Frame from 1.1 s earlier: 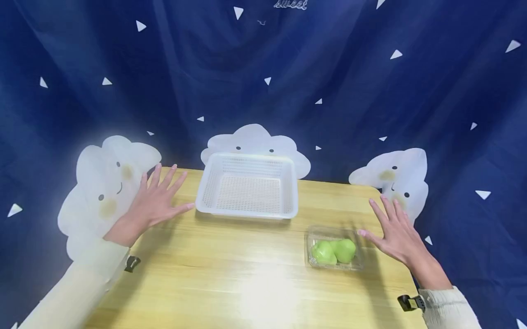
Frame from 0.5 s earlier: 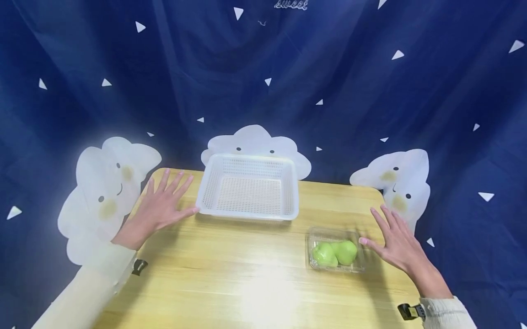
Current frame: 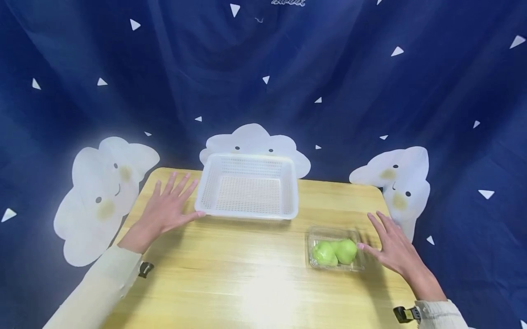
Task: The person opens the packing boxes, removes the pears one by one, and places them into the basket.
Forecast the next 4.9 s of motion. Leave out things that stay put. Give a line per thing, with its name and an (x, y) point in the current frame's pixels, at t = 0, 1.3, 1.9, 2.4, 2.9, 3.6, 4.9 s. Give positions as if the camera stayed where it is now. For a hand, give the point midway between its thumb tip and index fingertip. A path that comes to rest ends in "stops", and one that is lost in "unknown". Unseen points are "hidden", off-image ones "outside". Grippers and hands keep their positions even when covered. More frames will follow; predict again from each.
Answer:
left hand: (197, 197) (220, 209) (230, 214) (240, 220) (249, 226) (260, 231) (286, 243)
right hand: (364, 231) (366, 247) (366, 254) (366, 257) (365, 260) (365, 264) (357, 264)

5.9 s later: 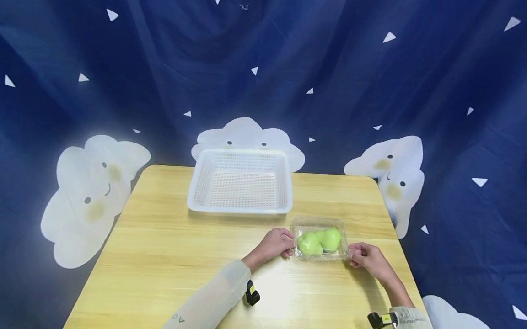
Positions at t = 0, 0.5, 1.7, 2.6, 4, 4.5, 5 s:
clear plastic clamshell box: (319, 239) (316, 241) (294, 243) (277, 243) (273, 243) stops
green pear: (329, 239) (326, 241) (304, 244) (288, 244) (282, 243) stops
green pear: (309, 243) (305, 244) (283, 249) (267, 248) (263, 249) stops
left hand: (294, 244) (290, 245) (267, 248) (250, 246) (247, 250) stops
right hand: (349, 254) (345, 254) (321, 259) (306, 253) (294, 253) stops

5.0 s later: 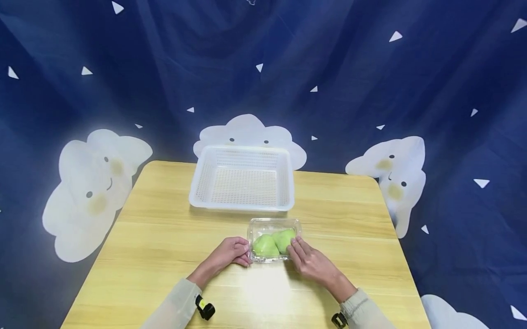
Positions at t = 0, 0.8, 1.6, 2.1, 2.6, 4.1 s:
right hand: (293, 251) (290, 252) (291, 250) (291, 251) (292, 248) (306, 227)

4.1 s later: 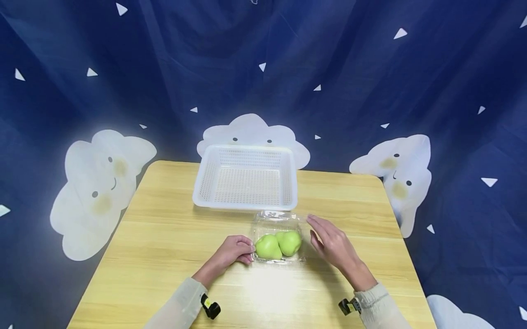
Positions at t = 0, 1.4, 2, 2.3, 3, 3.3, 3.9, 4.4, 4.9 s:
right hand: (309, 226) (299, 237) (291, 243) (289, 245) (285, 251) (283, 252) (284, 252) (285, 250) (289, 245)

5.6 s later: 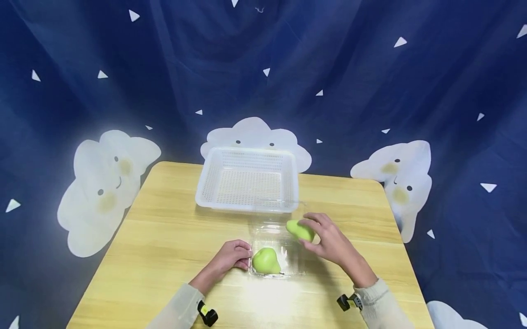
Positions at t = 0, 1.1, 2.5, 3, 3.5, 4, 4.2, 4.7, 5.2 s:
green pear: (301, 230) (310, 176) (283, 177) (270, 166) stops
right hand: (299, 233) (305, 189) (277, 191) (279, 190) (282, 190) (286, 196) (288, 200) (274, 231) (263, 257)

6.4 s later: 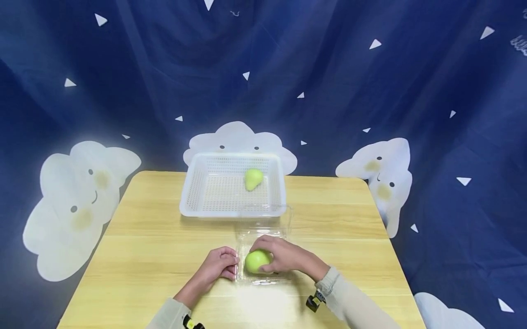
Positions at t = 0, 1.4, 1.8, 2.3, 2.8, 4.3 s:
green pear: (259, 262) (272, 185) (273, 181) (271, 189) (268, 193) (247, 191)
right hand: (253, 263) (269, 182) (270, 177) (268, 186) (267, 190) (295, 199)

